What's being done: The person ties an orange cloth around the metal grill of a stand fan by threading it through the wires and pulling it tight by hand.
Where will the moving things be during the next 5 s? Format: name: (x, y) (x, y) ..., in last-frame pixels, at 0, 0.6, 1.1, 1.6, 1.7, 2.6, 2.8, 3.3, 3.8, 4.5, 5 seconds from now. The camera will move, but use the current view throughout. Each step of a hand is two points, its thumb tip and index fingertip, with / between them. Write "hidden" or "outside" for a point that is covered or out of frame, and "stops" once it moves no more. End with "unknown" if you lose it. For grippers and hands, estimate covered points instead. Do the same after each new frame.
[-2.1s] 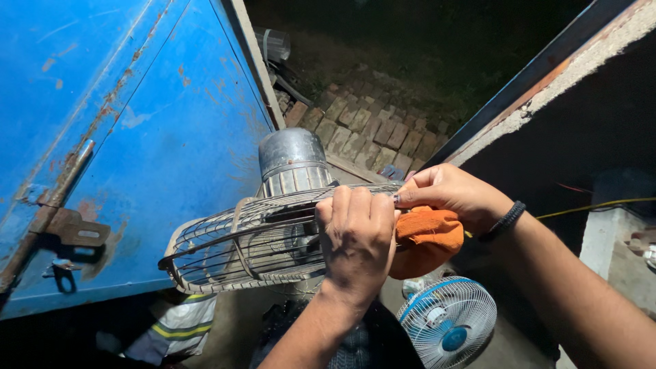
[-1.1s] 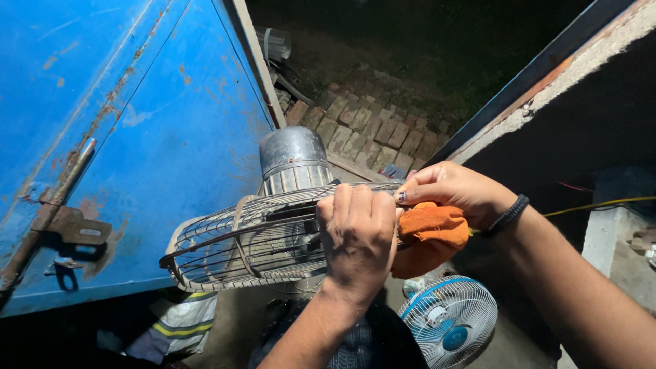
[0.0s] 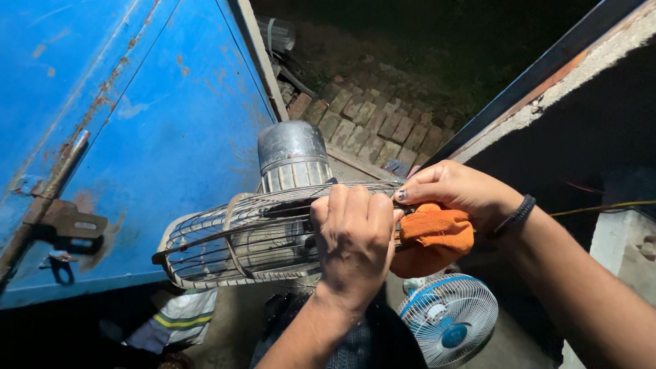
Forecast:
orange cloth: (432, 239) (441, 231) (442, 223) (440, 226) (442, 227) (447, 241) (436, 240) (432, 250) (437, 244) (433, 243) (431, 246)
left hand: (400, 213)/(384, 216) (398, 209)/(381, 219) (396, 209)/(382, 215) (381, 214)/(382, 220) (380, 217)/(381, 221) (392, 215)/(383, 226) (392, 214)/(383, 227) (395, 213)/(383, 225) (395, 215)/(383, 224) (387, 219)/(381, 227) (394, 214)/(382, 224)
right hand: (404, 193)/(398, 202) (407, 196)/(400, 205) (396, 200)/(397, 209) (397, 201)/(407, 207) (399, 201)/(406, 207) (407, 195)/(405, 211) (402, 199)/(399, 211) (403, 203)/(411, 217) (404, 195)/(400, 209) stops

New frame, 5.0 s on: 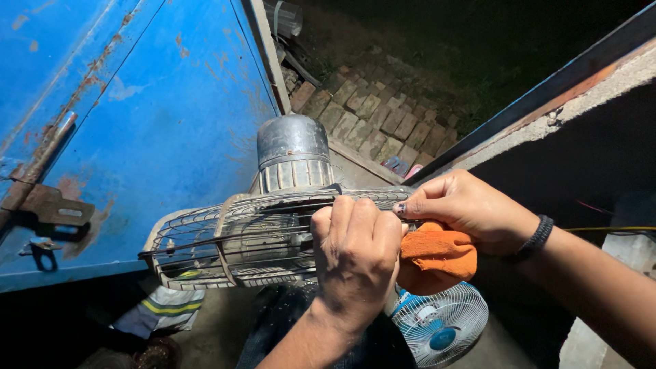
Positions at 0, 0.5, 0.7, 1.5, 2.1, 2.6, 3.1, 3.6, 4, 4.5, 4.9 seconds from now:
orange cloth: (437, 257) (442, 254) (442, 255) (439, 257) (436, 262) (441, 259) (437, 265) (428, 264) (428, 268) stops
left hand: (402, 225)/(389, 235) (402, 225)/(389, 239) (402, 225)/(389, 238) (388, 232)/(386, 239) (393, 228)/(390, 236) (397, 224)/(387, 238) (391, 226)/(387, 238) (402, 228)/(388, 237) stops
right hand: (408, 205)/(408, 221) (412, 204)/(406, 216) (413, 205)/(405, 215) (403, 206)/(410, 220) (404, 207)/(408, 223) (406, 202)/(401, 219) (405, 209)/(397, 221) (401, 203)/(398, 219) (400, 204)/(398, 219) (404, 202)/(398, 204) (402, 215)/(404, 210)

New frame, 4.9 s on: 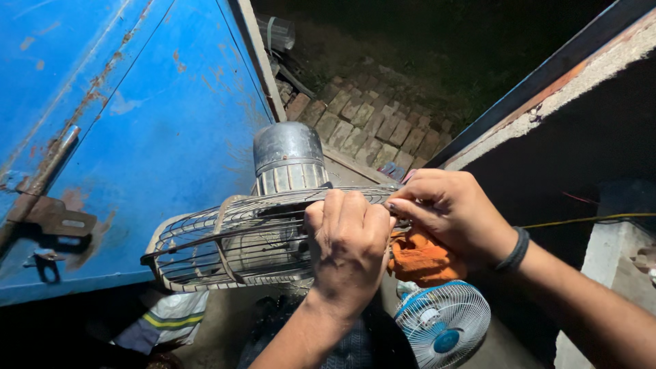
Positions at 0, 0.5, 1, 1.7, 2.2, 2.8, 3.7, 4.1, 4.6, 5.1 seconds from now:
orange cloth: (424, 259) (430, 257) (432, 248) (428, 249) (427, 247) (430, 249) (425, 257) (433, 256) (433, 262) (429, 252)
left hand: (394, 218)/(379, 225) (395, 220)/(379, 226) (383, 215)/(376, 229) (387, 217)/(377, 228) (390, 218)/(377, 230) (393, 218)/(379, 230) (378, 220)/(376, 230) stops

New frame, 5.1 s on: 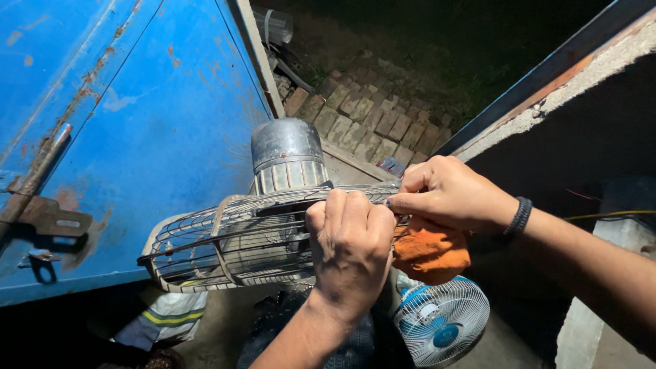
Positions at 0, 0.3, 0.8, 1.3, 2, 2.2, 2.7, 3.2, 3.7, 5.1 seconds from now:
orange cloth: (432, 251) (430, 250) (426, 252) (431, 253) (423, 252) (427, 254) (425, 256) (420, 254) (416, 256) (421, 257)
left hand: (380, 221)/(378, 231) (385, 217)/(380, 228) (399, 219)/(381, 225) (396, 218)/(382, 225) (394, 218)/(382, 226) (396, 218)/(382, 227) stops
right hand: (392, 202)/(407, 206) (391, 202)/(400, 214) (398, 180)/(398, 211) (396, 199)/(402, 212) (389, 193)/(393, 209) (398, 195)/(392, 209) (398, 197)/(389, 208) (396, 196)/(388, 207) (389, 191)/(391, 211) (398, 201)/(388, 209)

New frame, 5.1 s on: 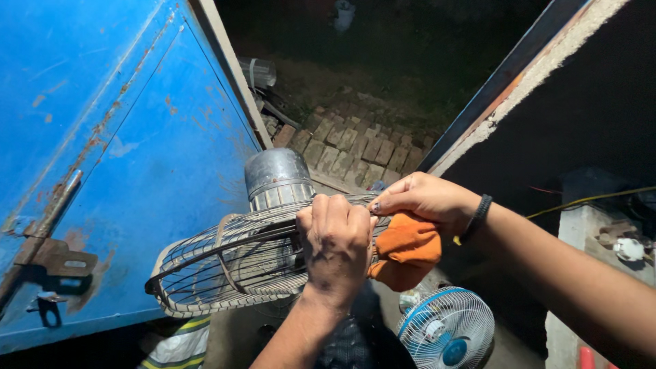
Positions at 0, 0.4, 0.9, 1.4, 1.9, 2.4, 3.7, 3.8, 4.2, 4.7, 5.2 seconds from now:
right hand: (380, 203)/(372, 212) (378, 198)/(375, 208) (375, 205)/(375, 212) (375, 203)/(377, 211) (374, 203)/(362, 210) (375, 204)/(372, 214) (374, 204)/(375, 215) (373, 202)/(372, 211) (374, 202)/(376, 214) (376, 204)/(379, 210) (367, 204)/(374, 213)

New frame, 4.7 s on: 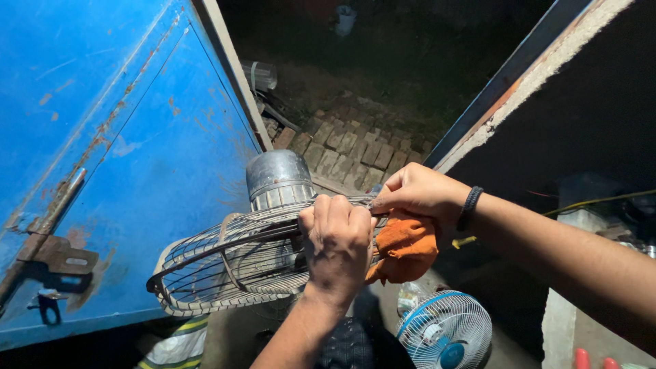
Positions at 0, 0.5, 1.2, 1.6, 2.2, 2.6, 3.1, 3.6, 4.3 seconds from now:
right hand: (377, 203)/(380, 210) (368, 203)/(375, 213) (371, 205)/(383, 216) (374, 204)/(375, 214) (375, 202)/(372, 211) (370, 201)/(374, 213) (366, 208)/(376, 209) (371, 210)/(371, 213) (370, 206)/(367, 213)

